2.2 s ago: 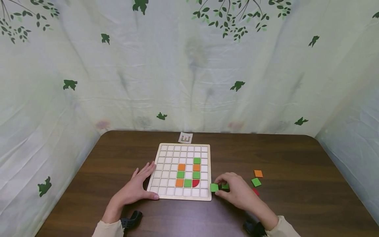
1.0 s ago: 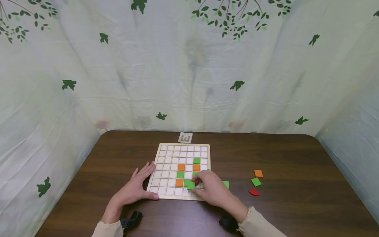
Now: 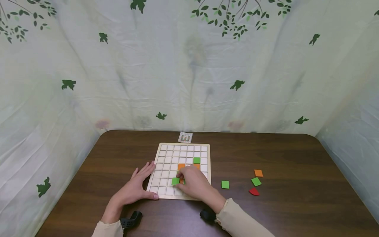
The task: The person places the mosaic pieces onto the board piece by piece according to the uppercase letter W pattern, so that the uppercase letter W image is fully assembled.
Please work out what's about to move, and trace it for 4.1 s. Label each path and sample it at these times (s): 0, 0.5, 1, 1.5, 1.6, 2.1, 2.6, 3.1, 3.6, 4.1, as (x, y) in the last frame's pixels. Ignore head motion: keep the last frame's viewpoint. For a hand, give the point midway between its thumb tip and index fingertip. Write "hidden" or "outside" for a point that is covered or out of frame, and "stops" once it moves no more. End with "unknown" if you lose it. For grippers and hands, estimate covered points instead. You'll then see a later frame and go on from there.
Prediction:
right hand: (172, 182) (168, 182) (167, 182) (167, 182) (168, 182) (183, 182) (211, 184) (234, 189) (244, 192) (247, 194)

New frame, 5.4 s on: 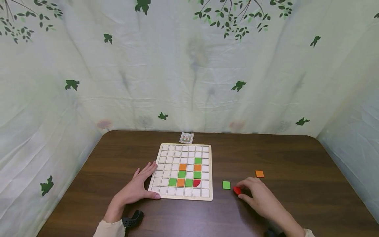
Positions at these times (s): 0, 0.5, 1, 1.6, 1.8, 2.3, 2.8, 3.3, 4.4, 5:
red quarter-circle tile: (237, 190) (224, 190) (211, 188) (196, 184) (191, 183) (177, 182) (166, 181) stops
right hand: (231, 192) (218, 191) (205, 190) (191, 186) (186, 185) (172, 183) (162, 182) (160, 181) (161, 182) (164, 181)

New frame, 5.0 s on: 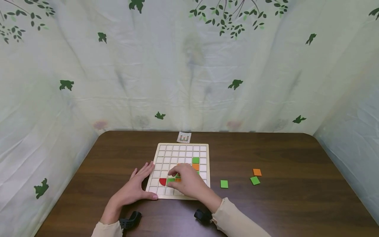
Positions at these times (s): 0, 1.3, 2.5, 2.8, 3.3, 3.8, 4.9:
green square tile: (224, 184) (224, 184) (224, 184) (224, 184) (224, 182) (220, 181) (198, 179)
right hand: (162, 180) (215, 180) (220, 185) (220, 186) (220, 185) (216, 182) (194, 181)

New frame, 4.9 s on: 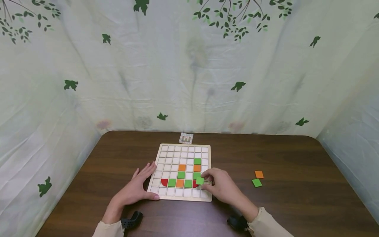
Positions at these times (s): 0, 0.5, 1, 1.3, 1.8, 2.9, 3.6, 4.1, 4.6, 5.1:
green square tile: (200, 180) (188, 179) (179, 175) (173, 172) (167, 172) (166, 174) stops
right hand: (195, 183) (184, 181) (174, 177) (168, 174) (162, 173) (161, 174) (162, 173) stops

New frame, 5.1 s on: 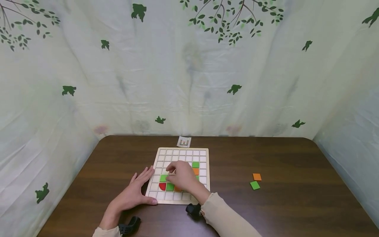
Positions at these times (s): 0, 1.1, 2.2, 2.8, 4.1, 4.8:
orange square tile: (257, 177) (257, 177) (257, 177) (256, 176) (247, 173) (222, 171)
right hand: (161, 174) (230, 176) (248, 186) (252, 180) (244, 176) (219, 173)

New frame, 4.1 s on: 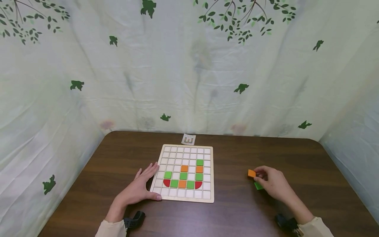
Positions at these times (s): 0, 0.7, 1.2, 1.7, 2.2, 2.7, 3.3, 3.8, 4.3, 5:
orange square tile: (252, 173) (226, 170) (208, 168) (192, 166) (180, 164) (173, 165) (170, 167) stops
right hand: (248, 176) (223, 172) (205, 169) (189, 167) (176, 165) (169, 165) (167, 167) (167, 167) (168, 165) (192, 166)

